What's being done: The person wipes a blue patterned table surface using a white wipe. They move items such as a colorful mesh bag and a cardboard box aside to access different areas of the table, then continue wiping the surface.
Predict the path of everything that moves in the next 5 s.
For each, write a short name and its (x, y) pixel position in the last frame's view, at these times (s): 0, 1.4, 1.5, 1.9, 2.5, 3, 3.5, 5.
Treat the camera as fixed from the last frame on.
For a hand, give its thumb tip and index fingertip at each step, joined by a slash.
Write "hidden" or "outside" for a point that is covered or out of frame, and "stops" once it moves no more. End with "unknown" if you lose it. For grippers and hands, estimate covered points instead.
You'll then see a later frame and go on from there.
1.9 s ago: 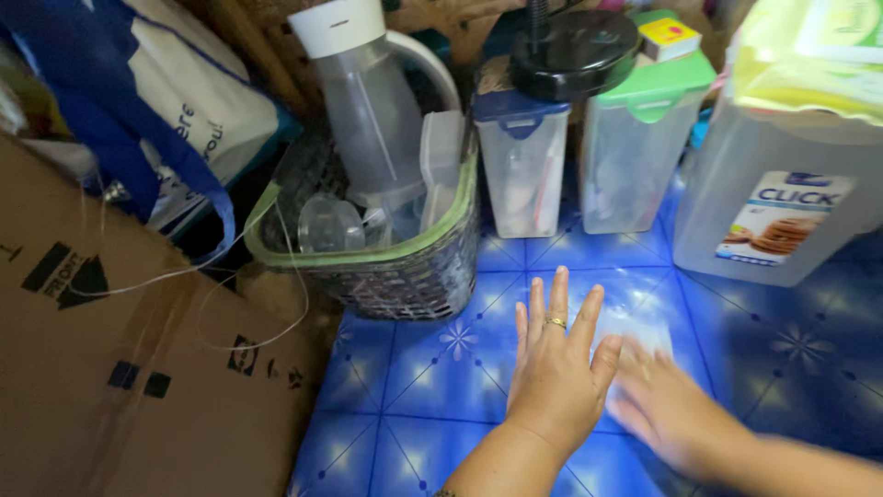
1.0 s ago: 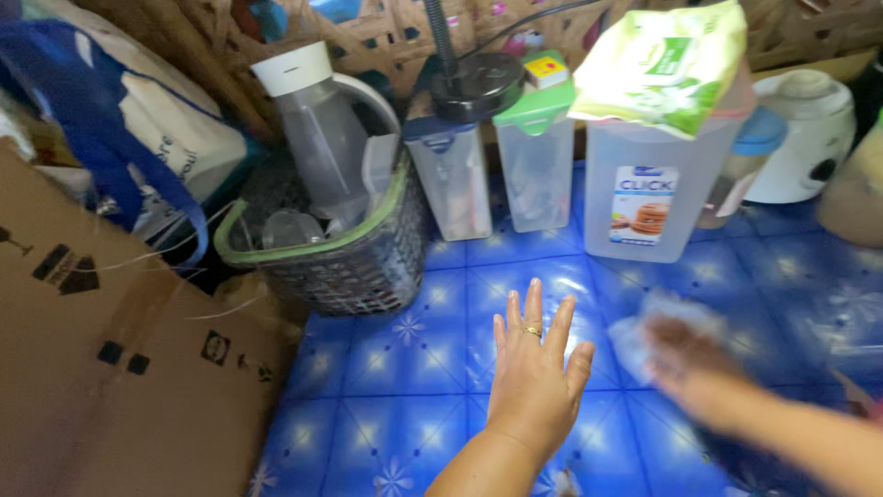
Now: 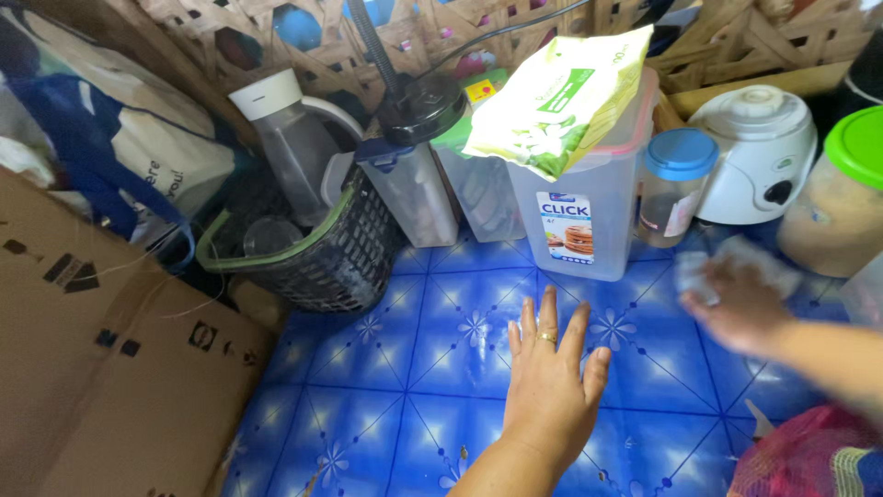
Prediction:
white wipe: (737, 273) (715, 302) (621, 338) (689, 296) (524, 270) (744, 294) (591, 378) (491, 275)
left hand: (605, 353)/(585, 305) (548, 351)/(528, 307) (539, 344)/(522, 301) (481, 336)/(468, 296) (444, 334)/(436, 296) (466, 340)/(458, 300) (444, 367)/(432, 327) (354, 365)/(337, 330)
right hand: (686, 298)/(695, 268) (659, 332)/(694, 301) (589, 391)/(590, 346) (645, 327)/(648, 292) (513, 302)/(517, 269) (689, 331)/(699, 292) (593, 436)/(575, 383) (476, 306)/(475, 269)

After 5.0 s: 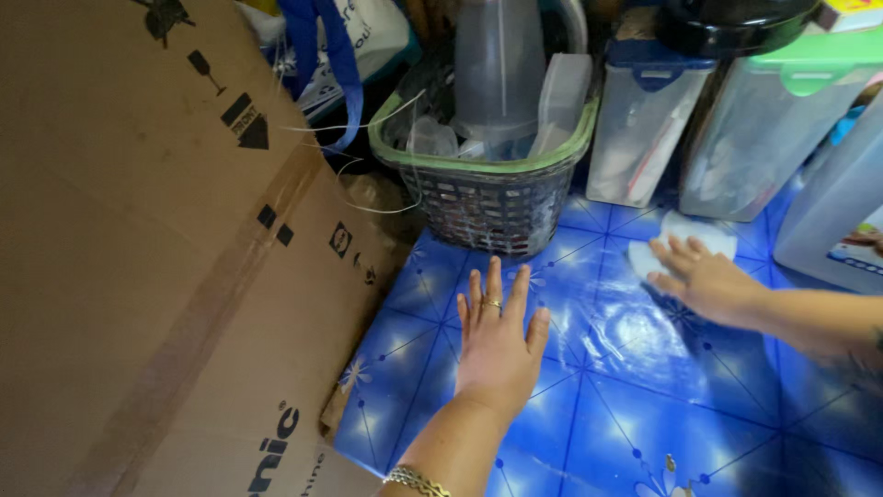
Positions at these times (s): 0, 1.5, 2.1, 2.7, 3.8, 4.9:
white wipe: (679, 248) (813, 340) outside outside outside outside
left hand: (544, 314)/(522, 266) (643, 313)/(620, 246) (752, 342)/(725, 265) (837, 353)/(809, 268) outside outside
right hand: (648, 280)/(649, 236) (749, 378)/(761, 340) (857, 374)/outside outside outside/(870, 356) outside

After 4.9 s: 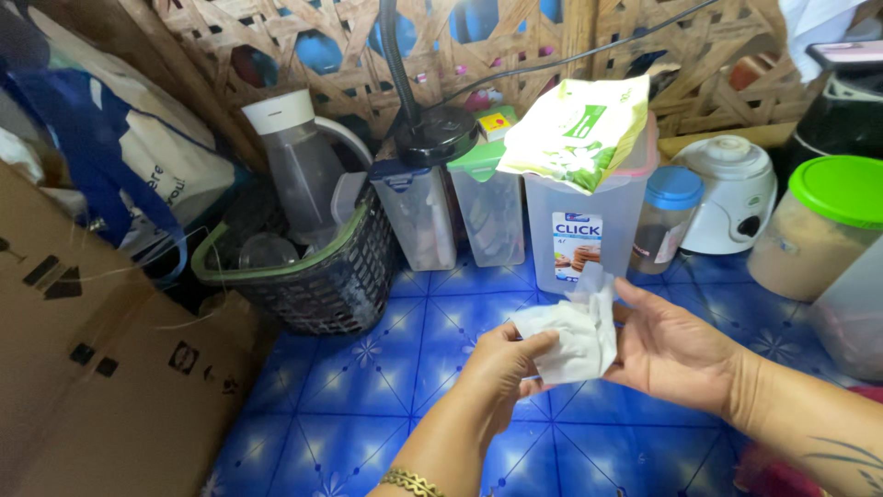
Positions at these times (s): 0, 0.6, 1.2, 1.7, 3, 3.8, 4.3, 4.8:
white wipe: (570, 335) (541, 332) (588, 377) (521, 312) (620, 339) (573, 430) (666, 337) (691, 321)
left hand: (552, 328)/(553, 327) (527, 316)/(532, 318) (414, 322)/(407, 311) (395, 314)/(379, 286) (431, 337)/(412, 295) (501, 373)/(477, 321) (519, 383)/(482, 334) (569, 376)/(523, 324)
right hand: (629, 294)/(583, 305) (560, 330)/(537, 324) (588, 418)/(581, 373) (494, 346)/(507, 306) (590, 354)/(609, 334) (571, 488)/(566, 424) (627, 365)/(646, 327) (667, 351)/(671, 314)

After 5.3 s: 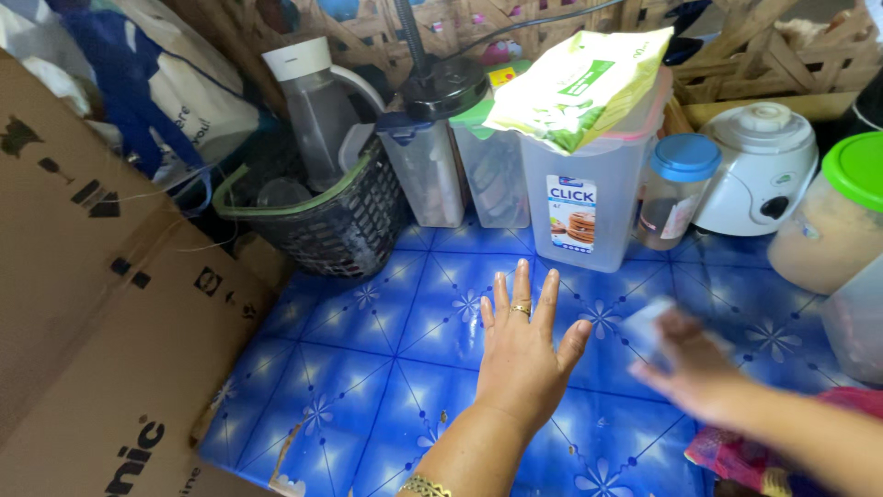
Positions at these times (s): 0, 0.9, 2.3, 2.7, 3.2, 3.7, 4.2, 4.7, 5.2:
white wipe: (668, 333) (720, 268) (680, 281) (652, 306) (552, 364) (524, 342) (469, 281) (445, 275) (403, 386)
left hand: (586, 327)/(550, 272) (613, 317)/(576, 263) (629, 316)/(592, 262) (608, 310)/(576, 256) (516, 309)/(495, 262) (433, 316)/(416, 273) (374, 324)/(356, 286) (344, 313)/(323, 281) (387, 312)/(369, 275)
right hand: (642, 369)/(663, 320) (690, 292)/(715, 259) (637, 312)/(670, 267) (642, 348)/(646, 298) (539, 414)/(533, 355) (502, 390)/(507, 338) (438, 319)/(466, 271) (423, 307)/(431, 270) (403, 447)/(388, 393)

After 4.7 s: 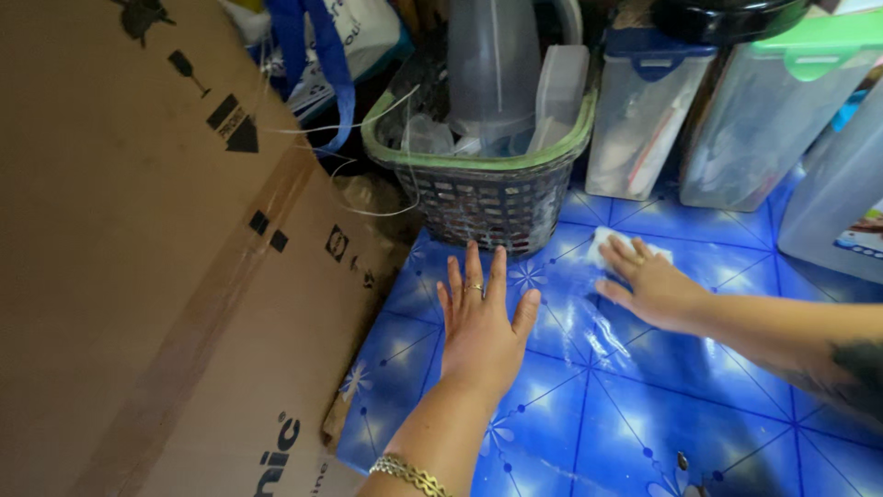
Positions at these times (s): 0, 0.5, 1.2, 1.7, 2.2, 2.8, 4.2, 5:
white wipe: (625, 253) (584, 391) (838, 415) outside outside outside outside outside
left hand: (534, 296)/(497, 249) (613, 305)/(572, 249) outside outside outside outside outside outside
right hand: (593, 290)/(599, 243) (591, 468)/(563, 396) (795, 486)/(775, 395) outside outside outside outside outside

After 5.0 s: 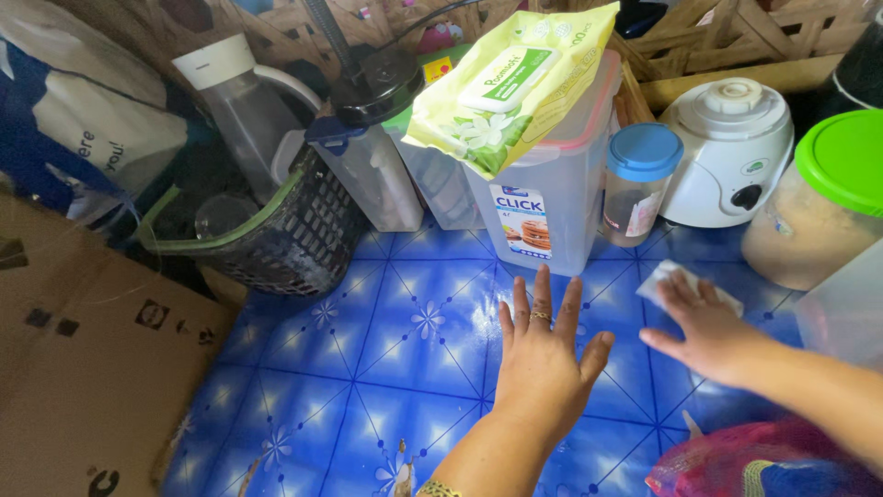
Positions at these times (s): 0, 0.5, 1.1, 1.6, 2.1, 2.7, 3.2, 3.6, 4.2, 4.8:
white wipe: (684, 290) (682, 253) (678, 253) (699, 253) (683, 263) (728, 281) (735, 298) (719, 338) (628, 372) (605, 326)
left hand: (609, 339)/(571, 280) (604, 337)/(566, 279) (603, 331)/(564, 275) (611, 336)/(573, 277) (619, 338)/(581, 279) (608, 334)/(570, 276) (616, 347)/(577, 285) (588, 360)/(549, 299) (575, 369)/(544, 303) (540, 332)/(520, 274)
right hand: (649, 336)/(663, 282) (636, 287)/(657, 243) (634, 286)/(652, 238) (650, 281)/(679, 242) (643, 305)/(664, 255) (665, 315)/(706, 262) (669, 328)/(718, 285) (658, 380)/(701, 321) (582, 442)/(599, 369) (565, 379)/(582, 318)

